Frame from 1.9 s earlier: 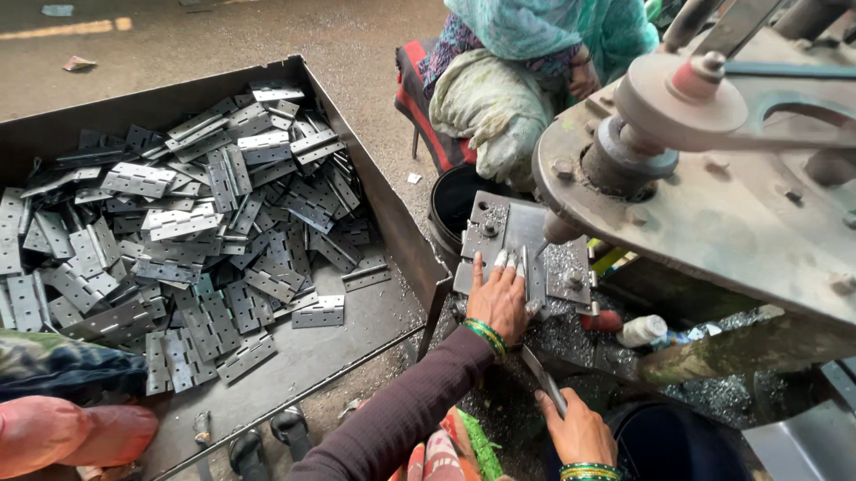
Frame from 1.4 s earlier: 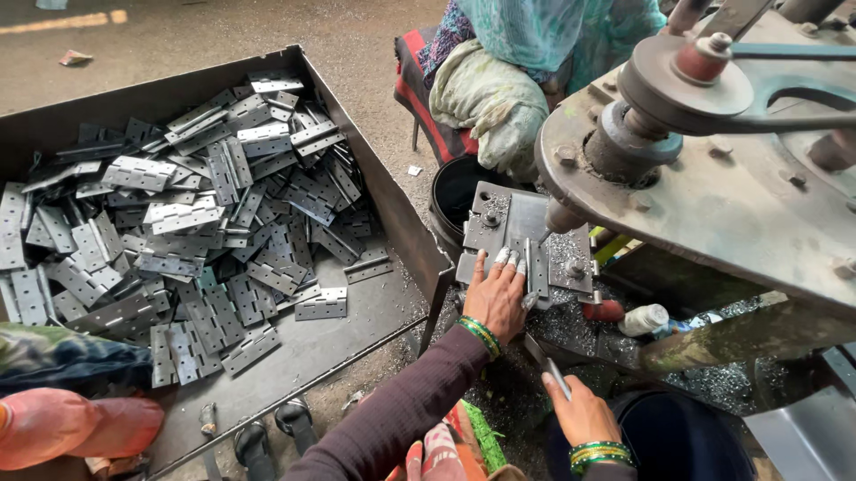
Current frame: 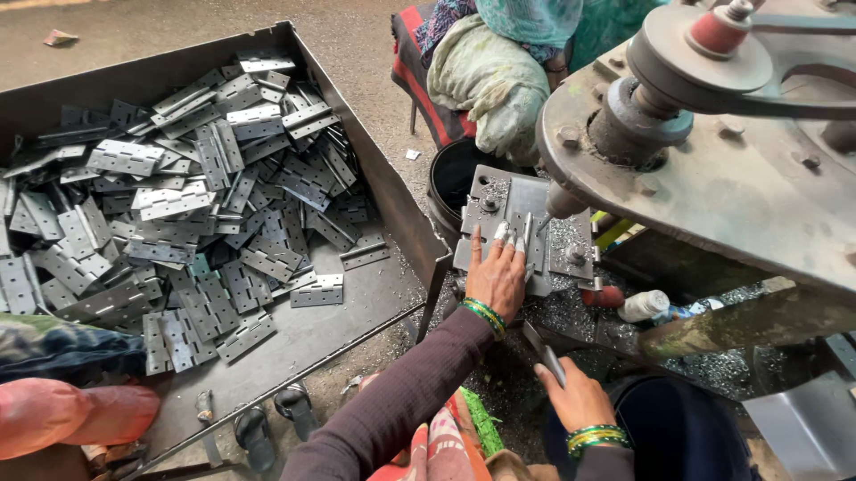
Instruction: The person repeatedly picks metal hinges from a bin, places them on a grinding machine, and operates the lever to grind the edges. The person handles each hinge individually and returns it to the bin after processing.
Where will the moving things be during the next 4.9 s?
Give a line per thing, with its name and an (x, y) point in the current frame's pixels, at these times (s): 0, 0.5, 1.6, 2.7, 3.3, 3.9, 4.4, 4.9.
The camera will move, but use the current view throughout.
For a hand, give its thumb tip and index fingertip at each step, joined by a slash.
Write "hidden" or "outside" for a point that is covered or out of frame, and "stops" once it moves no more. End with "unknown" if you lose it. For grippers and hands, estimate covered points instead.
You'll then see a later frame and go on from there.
steel hinge: (527, 243) (528, 232) (518, 205) (533, 246) (527, 250) stops
metal machine lever: (546, 355) (546, 358) (532, 371) (544, 356) (544, 356) (545, 356) (537, 361) (536, 368)
left hand: (514, 271)/(514, 249) (510, 262)/(512, 248) (519, 229)/(521, 216) (527, 261)/(526, 240) (518, 286)/(512, 256) (525, 293)/(513, 261) stops
right hand: (544, 373)/(562, 383) (543, 374)/(557, 385) (526, 386)/(539, 396) (541, 371)/(555, 384) (541, 375)/(556, 386) (543, 374)/(558, 384) (533, 377)/(550, 393) (529, 385)/(543, 398)

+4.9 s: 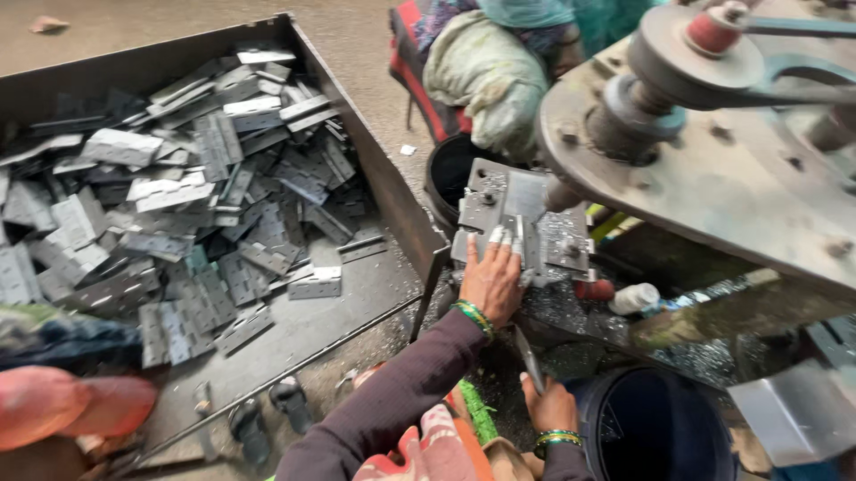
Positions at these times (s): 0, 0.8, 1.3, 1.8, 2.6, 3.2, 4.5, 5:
steel hinge: (520, 244) (524, 245) (518, 233) (524, 229) (523, 226) (525, 211) hidden hidden
metal machine lever: (530, 361) (539, 351) (526, 360) (530, 363) (528, 362) (530, 365) (565, 347) (565, 347)
left hand: (519, 283)/(512, 254) (516, 282)/(510, 257) (497, 270)/(501, 244) (515, 262)/(514, 251) (506, 254)/(509, 244) (506, 245)/(512, 239) (502, 286)/(507, 255) (409, 331)/(417, 306)
right hand: (523, 377)/(536, 390) (534, 368)/(549, 377) (520, 377)/(530, 392) (525, 379)/(541, 390) (522, 377)/(536, 393) (522, 381)/(537, 395) (644, 479)/(637, 395) unknown

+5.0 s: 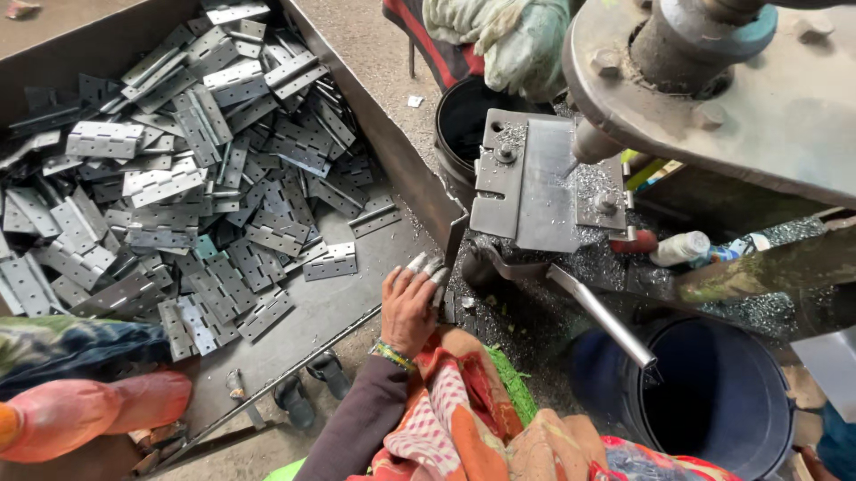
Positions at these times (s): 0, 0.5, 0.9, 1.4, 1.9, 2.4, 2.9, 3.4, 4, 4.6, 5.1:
steel hinge: (330, 262) (330, 262) (336, 260) (333, 257) (398, 276) (547, 213) (536, 202) (542, 217) (547, 199) (548, 206) (547, 194)
metal machine lever: (602, 317) (602, 317) (602, 317) (587, 297) (583, 297) (587, 297) (587, 297) (586, 299) (568, 301) (566, 309) (567, 309)
left hand: (431, 300)/(438, 275) (341, 269)/(338, 243) (343, 245)/(345, 237) (340, 262)/(334, 240) (380, 277)/(392, 262) (527, 238)/(543, 219) (538, 226)/(540, 194) (523, 238)/(525, 204) (548, 233)/(534, 194) (533, 243)/(531, 211) (522, 226)/(530, 196)

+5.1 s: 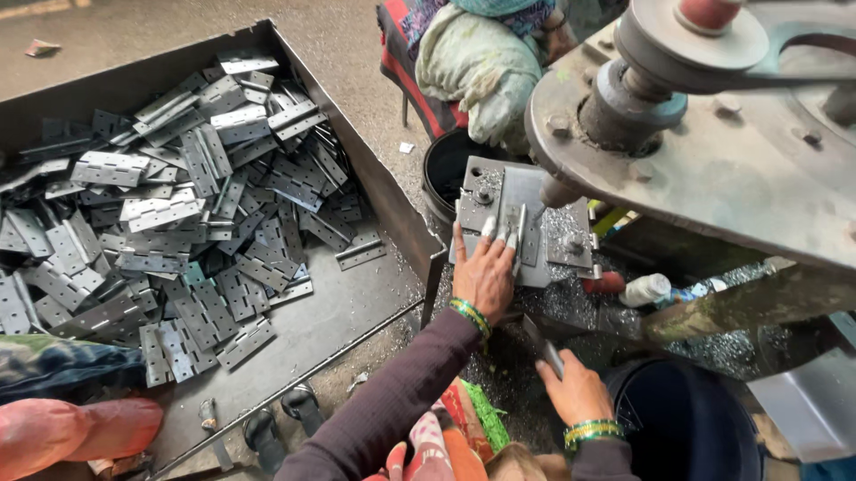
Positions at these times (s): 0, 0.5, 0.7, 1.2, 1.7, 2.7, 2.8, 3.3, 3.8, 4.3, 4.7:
steel hinge: (520, 235) (523, 221) (522, 222) (523, 216) (520, 213) (524, 197) (525, 196) (523, 217) (550, 253) (531, 243) (517, 252)
metal machine lever: (544, 347) (539, 350) (547, 347) (549, 345) (536, 358) (543, 349) (534, 363) (547, 347) stops
left hand: (501, 265)/(509, 238) (505, 253)/(509, 233) (506, 252)/(508, 230) (507, 245)/(509, 233) (507, 244)/(511, 225) (512, 223)/(513, 211) (514, 224)/(516, 211) (532, 257)/(513, 217) (528, 268)/(537, 251) (528, 285)/(529, 254) (511, 287)/(506, 252)

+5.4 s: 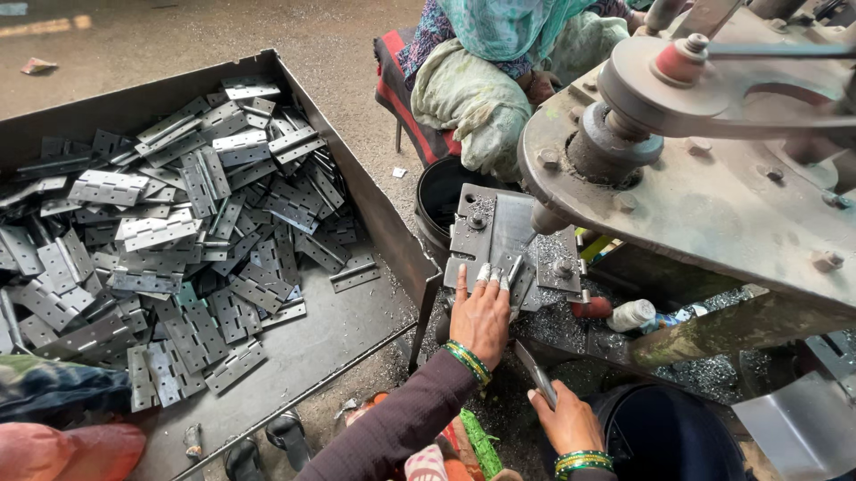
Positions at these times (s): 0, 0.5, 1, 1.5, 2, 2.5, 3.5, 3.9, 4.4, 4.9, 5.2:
steel hinge: (515, 278) (510, 280) (521, 269) (514, 268) (516, 268) (509, 264) (514, 252) (514, 243) (515, 234) stops
left hand: (497, 308)/(498, 289) (487, 299)/(496, 292) (500, 286)/(510, 282) (504, 311)/(500, 292) (501, 301)/(506, 287) (488, 296)/(497, 277) (497, 282)/(501, 276) (500, 267)/(502, 264) (499, 258)/(501, 256) stops

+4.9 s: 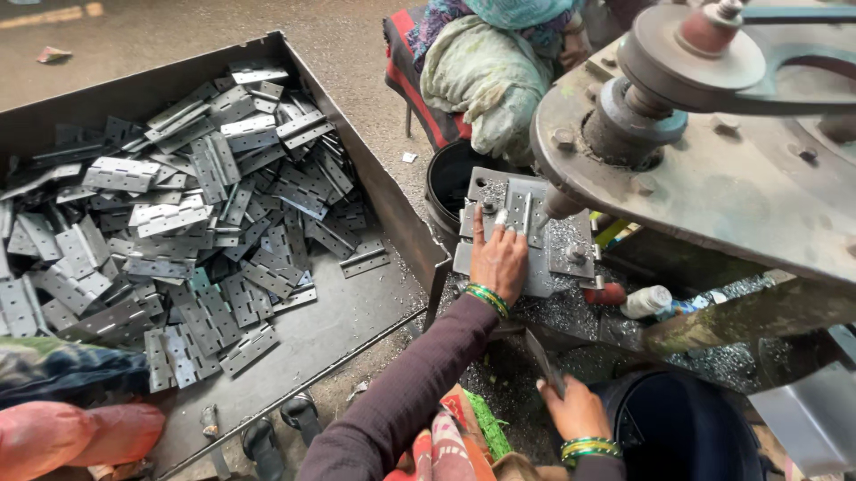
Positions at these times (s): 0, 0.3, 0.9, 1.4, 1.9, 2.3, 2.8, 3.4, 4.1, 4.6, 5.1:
steel hinge: (364, 262) (364, 262) (364, 262) (364, 262) (364, 262) (375, 259) (369, 301) (374, 310) (506, 270) (517, 272) (527, 256)
metal machine lever: (546, 363) (554, 356) (544, 366) (542, 367) (560, 359) (567, 364) (559, 362) (559, 364) (553, 366) (551, 353) (548, 360)
left hand: (512, 242)/(514, 242) (515, 245)/(518, 240) (514, 233)/(516, 228) (514, 253)/(513, 237) (452, 317)/(464, 298) (383, 271)/(373, 252) (385, 306)/(369, 292) (372, 300)/(355, 293) (496, 298)/(492, 289) (509, 315)/(496, 288) (531, 284)/(513, 249)
right hand: (541, 378)/(556, 388) (548, 370)/(565, 382) (541, 382)/(555, 396) (539, 387)/(557, 401) (556, 380)/(566, 380) (560, 384)/(571, 384) (555, 385)/(567, 385) (553, 385)/(566, 388) (548, 382)/(562, 389) stops

